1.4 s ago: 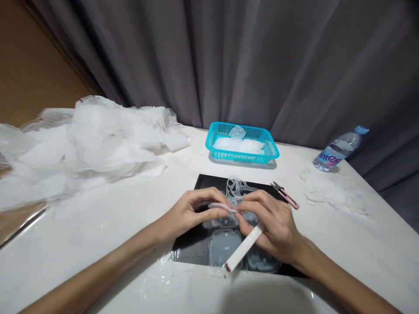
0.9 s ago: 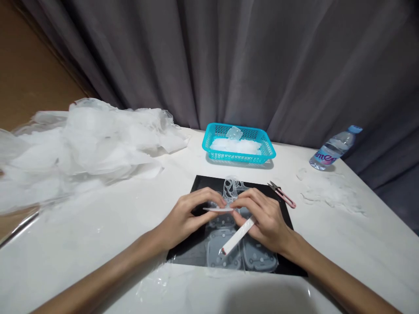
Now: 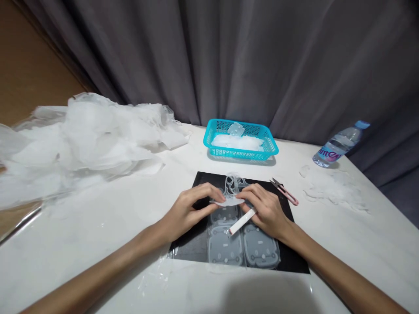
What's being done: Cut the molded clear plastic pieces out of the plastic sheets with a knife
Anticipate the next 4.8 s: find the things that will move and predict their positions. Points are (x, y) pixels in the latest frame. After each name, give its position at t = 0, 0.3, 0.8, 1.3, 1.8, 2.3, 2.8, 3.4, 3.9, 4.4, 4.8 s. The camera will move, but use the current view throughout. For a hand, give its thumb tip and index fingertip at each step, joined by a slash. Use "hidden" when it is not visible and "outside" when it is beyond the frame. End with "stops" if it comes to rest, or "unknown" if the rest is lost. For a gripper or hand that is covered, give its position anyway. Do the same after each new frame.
white-handled knife: (242, 222) (242, 226) (245, 229) (245, 228) (245, 229) (244, 229) (248, 231) (248, 234) (246, 231) stops
left hand: (219, 204)/(221, 206) (219, 204)/(222, 205) (222, 206)/(224, 206) (222, 205)/(226, 205) (224, 208)/(226, 203) (224, 206)/(227, 204) (223, 207)/(228, 206) (225, 208)/(229, 207) (226, 206)/(229, 207) stops

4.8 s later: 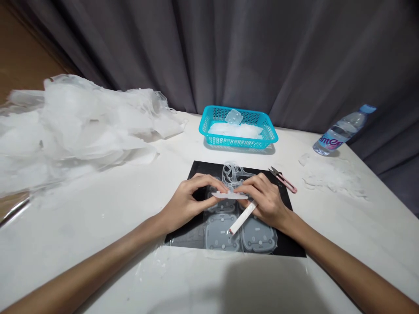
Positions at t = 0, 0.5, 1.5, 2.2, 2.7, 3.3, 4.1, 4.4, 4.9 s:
white-handled knife: (243, 217) (243, 223) (243, 225) (245, 228) (246, 228) (245, 229) (244, 229) (244, 233) (256, 196)
molded clear plastic piece: (229, 195) (226, 197) (225, 197) (225, 198) (225, 197) (225, 197) (220, 198) (222, 199) (237, 180)
left hand: (223, 196)/(225, 195) (220, 196)/(224, 195) (221, 198)/(222, 198) (220, 200)/(221, 201) (222, 200)/(222, 201) (224, 202)/(224, 200) (223, 201)/(228, 199) (225, 203)/(232, 200) (230, 215)/(233, 193)
right hand: (239, 195)/(236, 192) (239, 199)/(235, 189) (240, 198)/(235, 194) (241, 201)/(234, 196) (240, 200)/(235, 197) (239, 200)/(234, 196) (237, 201)/(236, 197) (236, 203)/(234, 199) (250, 175)/(246, 174)

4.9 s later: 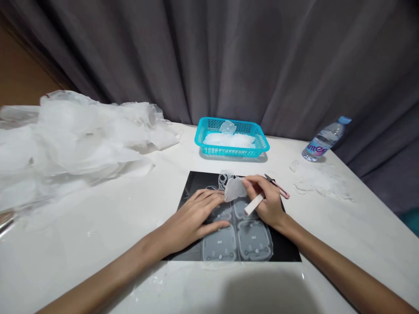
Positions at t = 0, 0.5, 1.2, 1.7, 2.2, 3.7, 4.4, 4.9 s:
white-handled knife: (254, 204) (254, 149) (285, 217) (281, 220) (281, 225) (306, 196) (278, 230) (264, 249)
molded clear plastic piece: (243, 208) (243, 208) (243, 208) (243, 208) (243, 208) (258, 183) (234, 195) (221, 185)
clear molded plastic sheet: (234, 218) (234, 218) (234, 218) (234, 218) (234, 218) (234, 208) stops
left hand: (229, 224)/(232, 202) (223, 224)/(230, 196) (227, 209)/(232, 196) (247, 226)/(251, 198) (248, 227)/(252, 202) (245, 214)/(238, 170) (241, 193)/(239, 194) (227, 175)/(222, 183)
right hand: (247, 183)/(244, 183) (253, 135)/(249, 138) (258, 214)/(254, 212) (255, 217)/(252, 218) (255, 219)/(249, 221) (274, 181)/(265, 180) (252, 202)/(246, 198) (250, 207)/(250, 217)

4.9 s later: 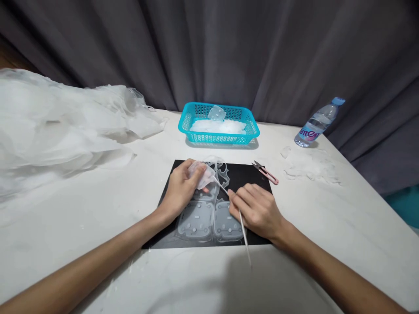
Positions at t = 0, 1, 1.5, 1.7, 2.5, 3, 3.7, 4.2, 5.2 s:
white-handled knife: (245, 237) (261, 205) (256, 214) (257, 214) (256, 226) (267, 232) (267, 240) (266, 246) (266, 238)
molded clear plastic piece: (202, 175) (216, 189) (215, 190) (216, 193) (215, 196) (227, 195) (229, 203) (229, 205) (232, 208)
clear molded plastic sheet: (215, 201) (216, 208) (214, 209) (215, 210) (220, 205) stops
left hand: (209, 165)/(204, 173) (228, 191)/(218, 178) (227, 191)/(219, 180) (228, 193)/(220, 184) (225, 190)/(222, 190) (225, 198)/(224, 197) (223, 204)/(227, 202) (226, 200)/(225, 203) (218, 202)/(227, 200)
right hand: (232, 197)/(233, 206) (233, 193)/(232, 193) (233, 195)/(231, 195) (237, 191)/(235, 193) (231, 202)/(230, 201) (242, 200)/(239, 197) (242, 201)/(240, 202) (247, 208)/(239, 207) (248, 205)/(241, 203)

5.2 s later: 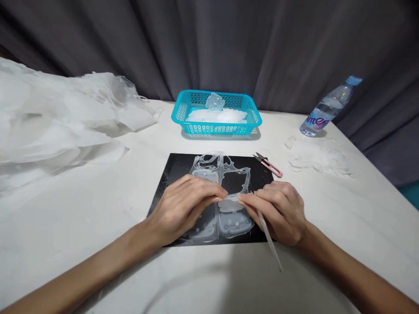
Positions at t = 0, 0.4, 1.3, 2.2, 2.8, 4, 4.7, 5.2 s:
white-handled knife: (269, 239) (269, 240) (284, 239) (276, 214) (254, 120) (275, 217) (272, 217) (269, 221)
molded clear plastic piece: (230, 204) (230, 205) (234, 219) (228, 201) hidden hidden hidden hidden
clear molded plastic sheet: (219, 199) (219, 199) (219, 199) (219, 199) (219, 199) (208, 180) stops
left hand: (215, 198)/(225, 197) (216, 199)/(225, 197) (219, 205)/(226, 206) (216, 189)/(223, 191) (224, 219)/(219, 172) (223, 233)/(231, 218) (222, 240)/(235, 217) (222, 246)/(236, 218)
right hand: (248, 202)/(241, 199) (248, 203)/(242, 200) (252, 200)/(247, 201) (237, 192)/(239, 199) (238, 103)/(239, 114) (242, 216)/(238, 218) (243, 217)/(236, 216) (240, 220)/(233, 219)

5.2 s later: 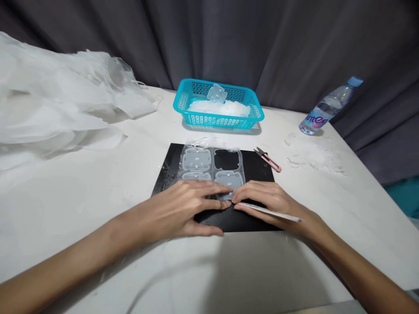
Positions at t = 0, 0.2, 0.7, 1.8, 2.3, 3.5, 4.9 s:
white-handled knife: (268, 211) (279, 212) (279, 239) (298, 160) (281, 199) (268, 212) (254, 186)
molded clear plastic piece: (228, 183) (228, 183) (228, 183) (254, 144) (219, 175) (199, 165) (214, 189)
left hand: (221, 234)/(236, 208) (223, 234)/(235, 207) (219, 232)/(229, 206) (214, 230)/(227, 206) (226, 179)/(227, 174) (209, 149)/(203, 157) (227, 196)/(219, 185)
right hand: (241, 210)/(234, 209) (249, 204)/(241, 206) (237, 210)/(229, 200) (272, 142)/(265, 143) (245, 187)/(232, 171) (248, 179)/(243, 185) (243, 170)/(242, 168)

